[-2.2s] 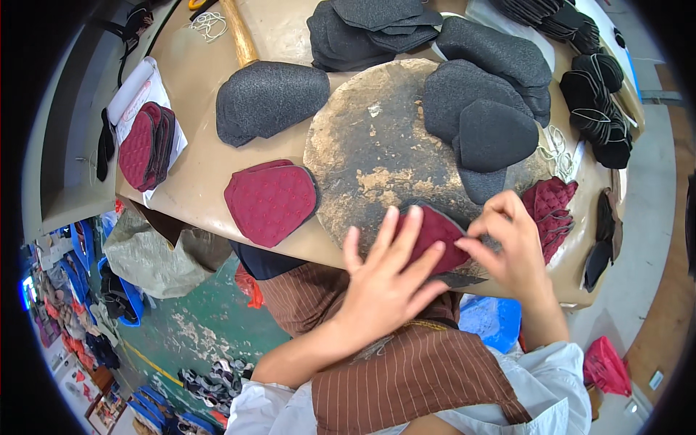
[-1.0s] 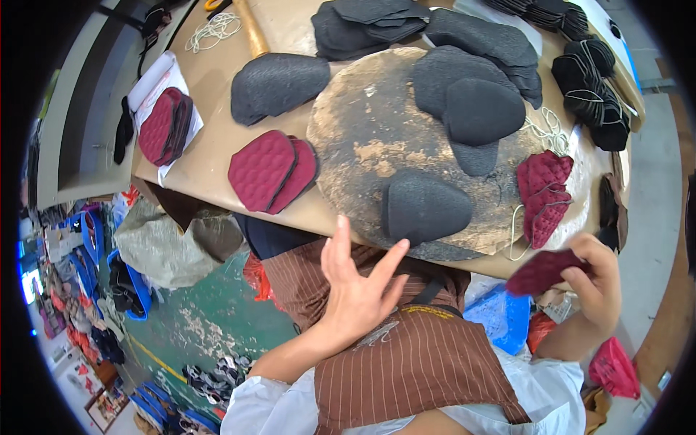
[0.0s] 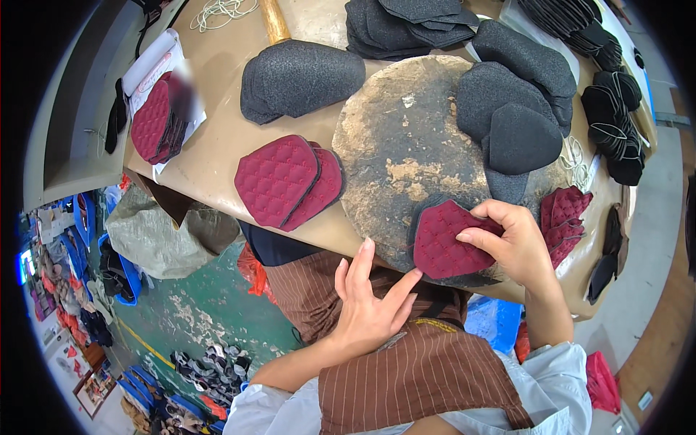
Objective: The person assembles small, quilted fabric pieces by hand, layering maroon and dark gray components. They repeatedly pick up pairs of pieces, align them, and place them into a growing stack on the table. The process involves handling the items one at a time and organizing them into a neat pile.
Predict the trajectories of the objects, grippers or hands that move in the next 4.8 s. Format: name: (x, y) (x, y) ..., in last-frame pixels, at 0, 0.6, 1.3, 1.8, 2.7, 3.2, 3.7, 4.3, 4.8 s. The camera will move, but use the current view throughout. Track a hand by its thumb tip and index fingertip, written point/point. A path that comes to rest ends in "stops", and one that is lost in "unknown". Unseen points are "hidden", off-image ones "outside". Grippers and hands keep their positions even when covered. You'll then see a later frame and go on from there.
maroon quilted fabric piece: (451, 239) (449, 234) (346, 220) (302, 190) (302, 190) (302, 190) (302, 190) hidden hidden
maroon quilted fabric piece: hidden hidden hidden (562, 281) (453, 236) (453, 235) (447, 265) (287, 189) (287, 189)
maroon quilted fabric piece: hidden hidden hidden hidden hidden hidden hidden (568, 251) (456, 240)
dark gray fabric piece: hidden hidden (429, 216) (429, 216) (429, 216) (429, 216) (446, 239) hidden hidden
left hand: (405, 299)/(414, 272) (436, 299)/(451, 259) (321, 210)/(274, 168) (412, 295)/(428, 263) (415, 304)/(425, 277) (446, 305)/(465, 250) (414, 259)/(398, 215) (413, 288)/(426, 256) (412, 292)/(424, 265)
right hand: (463, 236)/(468, 226) (460, 230)/(478, 220) (546, 254)/(558, 238) (563, 286)/(566, 266) (467, 229)/(469, 222) (473, 232)/(495, 227) (490, 256)/(505, 252) (562, 254)/(580, 239) (465, 232)/(466, 225)

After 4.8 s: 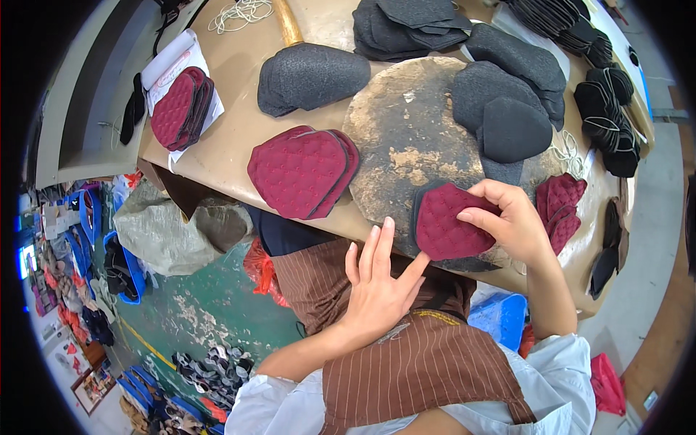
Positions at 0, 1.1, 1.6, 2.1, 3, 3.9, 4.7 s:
maroon quilted fabric piece: (454, 222) (446, 216) (454, 218) (443, 240) (454, 225) (300, 174) (300, 174)
maroon quilted fabric piece: hidden hidden hidden hidden hidden (567, 239) (454, 220)
dark gray fabric piece: (422, 197) (422, 197) (429, 202) (436, 209) hidden hidden hidden
left hand: (415, 281)/(426, 252) (410, 279)/(423, 251) (441, 259)/(424, 230) (447, 243)/(432, 188) (447, 291)/(459, 240) (329, 198)/(290, 160) (411, 281)/(419, 252)
right hand: (462, 217)/(464, 211) (452, 211)/(458, 203) (475, 216)/(490, 216) (476, 235)/(489, 227) (480, 207)/(494, 209) (562, 238)/(576, 223) (467, 211)/(467, 204)

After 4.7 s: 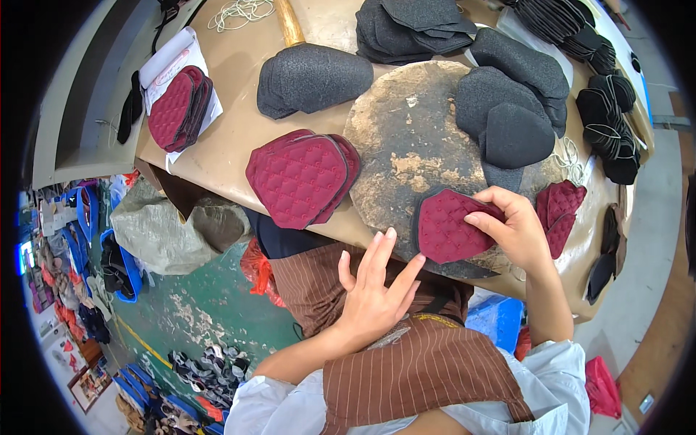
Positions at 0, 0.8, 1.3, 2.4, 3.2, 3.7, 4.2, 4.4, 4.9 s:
maroon quilted fabric piece: (456, 226) (443, 227) (453, 263) (307, 180) stops
maroon quilted fabric piece: hidden hidden (565, 234) (498, 286) (448, 317) (472, 263) (451, 224) (448, 224) (445, 227)
dark gray fabric piece: (424, 200) (447, 217) (442, 234) hidden hidden hidden hidden hidden hidden
left hand: (410, 286)/(419, 257) (440, 290)/(458, 245) (424, 253)/(411, 198) (408, 285)/(419, 251) (429, 316)/(450, 304) (409, 277)/(423, 253) (407, 287)/(417, 259) (410, 295)/(411, 260) (438, 291)/(443, 236)
right hand: (469, 217)/(468, 210) (475, 233)/(483, 226) (487, 250)/(503, 234) (549, 231)/(557, 215) (446, 331)/(444, 306) (482, 254)/(479, 244) (458, 215)/(463, 208) (457, 215)/(462, 208) (475, 241)/(483, 226)

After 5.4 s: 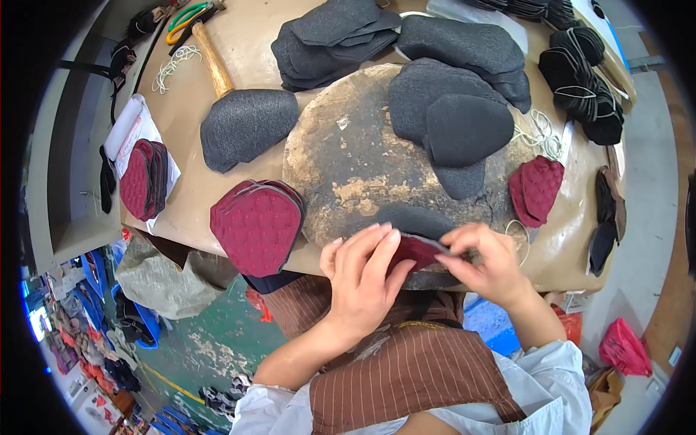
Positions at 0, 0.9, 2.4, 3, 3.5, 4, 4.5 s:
maroon quilted fabric piece: (414, 252) (257, 225) stops
maroon quilted fabric piece: (539, 187) (443, 285) (415, 244) (405, 247) (411, 246) (406, 245) (411, 239)
left hand: (406, 266)/(392, 231) (438, 313)/(437, 289) (391, 308)/(379, 294) (422, 300)/(402, 251) (405, 298)/(392, 251) (407, 304)/(363, 235) (404, 305)/(385, 246)
right hand: (442, 264)/(454, 245) (461, 287)/(462, 273) (407, 228)/(413, 223) (435, 263)/(438, 244) (465, 227)/(469, 224) (433, 246)/(443, 227) (433, 241)/(447, 224)

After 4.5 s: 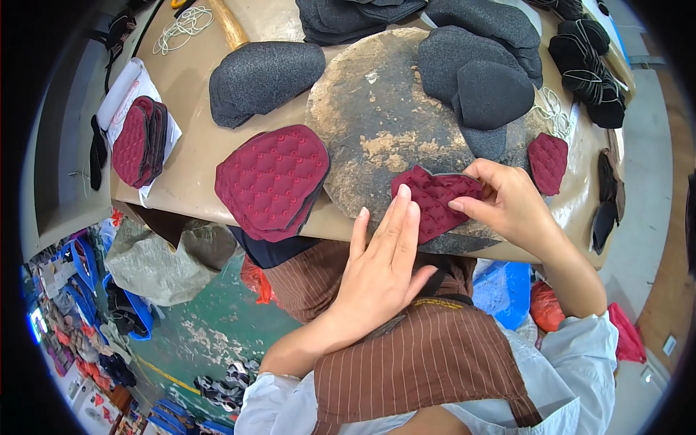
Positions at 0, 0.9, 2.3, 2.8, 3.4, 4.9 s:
maroon quilted fabric piece: (434, 201) (428, 216) (426, 204) (436, 205) (419, 193) (252, 191)
dark gray fabric piece: (444, 174) hidden hidden (445, 190) hidden hidden
left hand: (425, 272)/(414, 204) (411, 285)/(399, 263) (440, 274)/(419, 224) (439, 269)/(415, 216) (441, 235)/(448, 195) (255, 122)/(243, 84)
right hand: (457, 203)/(469, 187) (441, 204)/(442, 187) (432, 197)/(434, 184) (462, 203)/(471, 205) (427, 178)/(434, 164) (481, 196)/(479, 190)

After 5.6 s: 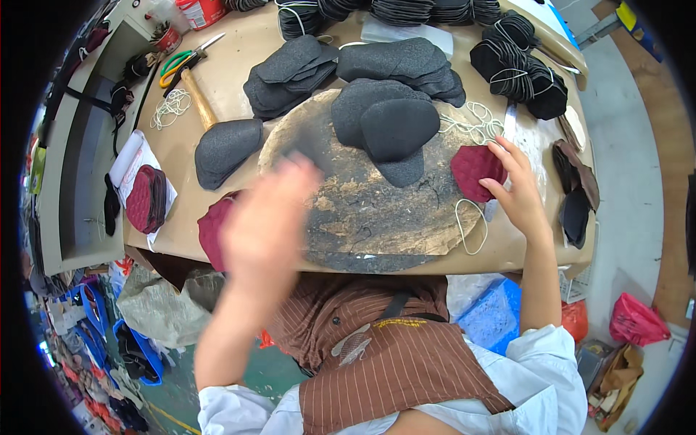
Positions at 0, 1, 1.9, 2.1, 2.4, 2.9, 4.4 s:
maroon quilted fabric piece: (477, 173) (407, 245) (375, 236) (375, 237) (376, 232) (286, 247) (213, 219)
dark gray fabric piece: (306, 150) (358, 234) hidden hidden hidden hidden hidden
dark gray fabric piece: hidden (224, 151) (224, 151) (224, 151) (224, 151) (224, 151) (368, 232)
left hand: (284, 203)/(292, 173) (406, 282)/(414, 274) (364, 304)/(346, 293) (370, 303)/(352, 290) (398, 298)/(375, 252) (265, 240)/(230, 219) (376, 268)/(377, 253)
right hand: (488, 178)/(494, 144) (414, 233)/(412, 225) (374, 227)/(375, 219) (373, 227)/(375, 219) (373, 228)/(383, 213) (412, 225)/(419, 210) (538, 154)/(540, 141)

